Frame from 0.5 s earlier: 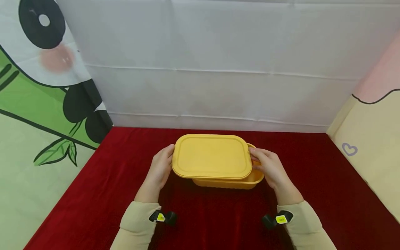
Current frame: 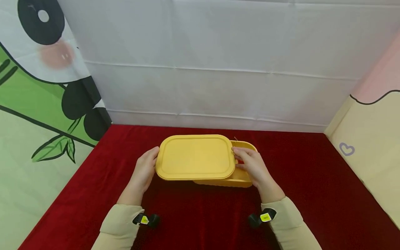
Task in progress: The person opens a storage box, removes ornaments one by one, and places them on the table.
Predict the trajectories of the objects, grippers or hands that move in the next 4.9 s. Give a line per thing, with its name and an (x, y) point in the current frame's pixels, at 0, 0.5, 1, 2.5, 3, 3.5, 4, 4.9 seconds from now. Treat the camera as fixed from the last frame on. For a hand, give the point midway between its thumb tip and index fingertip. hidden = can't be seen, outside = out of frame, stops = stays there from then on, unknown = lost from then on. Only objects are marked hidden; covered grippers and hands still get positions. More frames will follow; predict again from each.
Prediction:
yellow plastic lid: (196, 157) (183, 158) (171, 159) (139, 164) (139, 168) (141, 170) stops
left hand: (154, 147) (141, 148) (129, 149) (105, 152) unknown
right hand: (228, 148) (215, 149) (203, 151) (160, 161) (155, 169) (156, 171) (156, 174) (167, 169)

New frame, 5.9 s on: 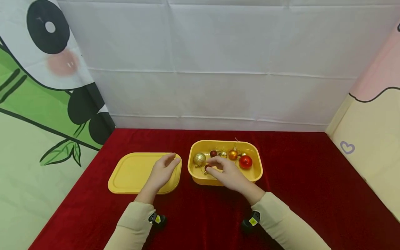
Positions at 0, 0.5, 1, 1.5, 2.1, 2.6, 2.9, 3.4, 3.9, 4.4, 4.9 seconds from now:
large shiny red ball ornament: (246, 162) (246, 162) (246, 162) (246, 162) (244, 161) (243, 161) (243, 161) (242, 163) (243, 159) (251, 155) (257, 155)
left hand: (173, 155) (183, 157) (187, 156) stops
right hand: (201, 165) (213, 163) (225, 161) (232, 158) (234, 160) (236, 161) (236, 162) (235, 164) (234, 157) (241, 154) (250, 153)

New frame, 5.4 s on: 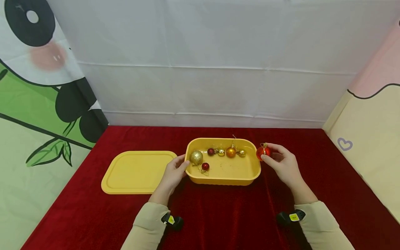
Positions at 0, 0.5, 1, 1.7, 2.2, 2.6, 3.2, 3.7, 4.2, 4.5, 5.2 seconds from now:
large shiny red ball ornament: (263, 153) (268, 153) (273, 153) (280, 154) (281, 158) (282, 160) (282, 161) (282, 159) (275, 149) stops
right hand: (257, 150) (263, 151) (267, 151) (274, 151) (274, 156) (275, 158) (275, 161) (275, 159) (276, 155) (273, 153) (256, 151)

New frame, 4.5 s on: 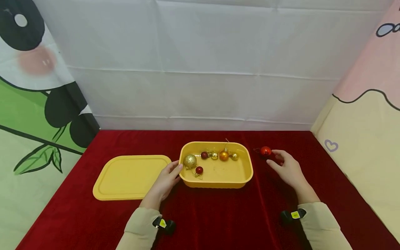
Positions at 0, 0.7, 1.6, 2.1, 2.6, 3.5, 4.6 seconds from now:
right hand: (264, 156) (248, 153) (230, 153) (222, 157) (217, 158) (216, 159) (221, 158)

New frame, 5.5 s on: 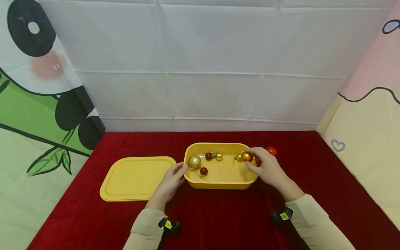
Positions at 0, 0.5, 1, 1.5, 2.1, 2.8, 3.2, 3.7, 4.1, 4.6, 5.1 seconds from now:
orange ball ornament: (247, 157) (257, 158) (268, 161) (275, 162) (277, 162) (275, 163) (274, 162) (275, 166) stops
right hand: (240, 157) (251, 158) (262, 160) (270, 161) (271, 162) (269, 163) (269, 162) (266, 159) (261, 157) (252, 155) (242, 157)

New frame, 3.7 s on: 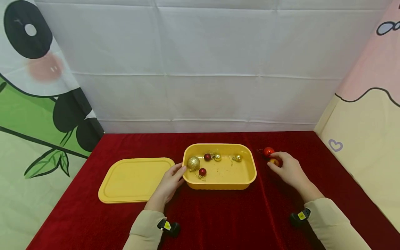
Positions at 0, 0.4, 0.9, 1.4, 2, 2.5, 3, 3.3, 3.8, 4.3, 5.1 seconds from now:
right hand: (264, 159) (259, 157) (250, 155) (241, 157) (232, 159) (226, 164) (225, 165) (227, 164) (228, 162) (230, 164) (228, 162)

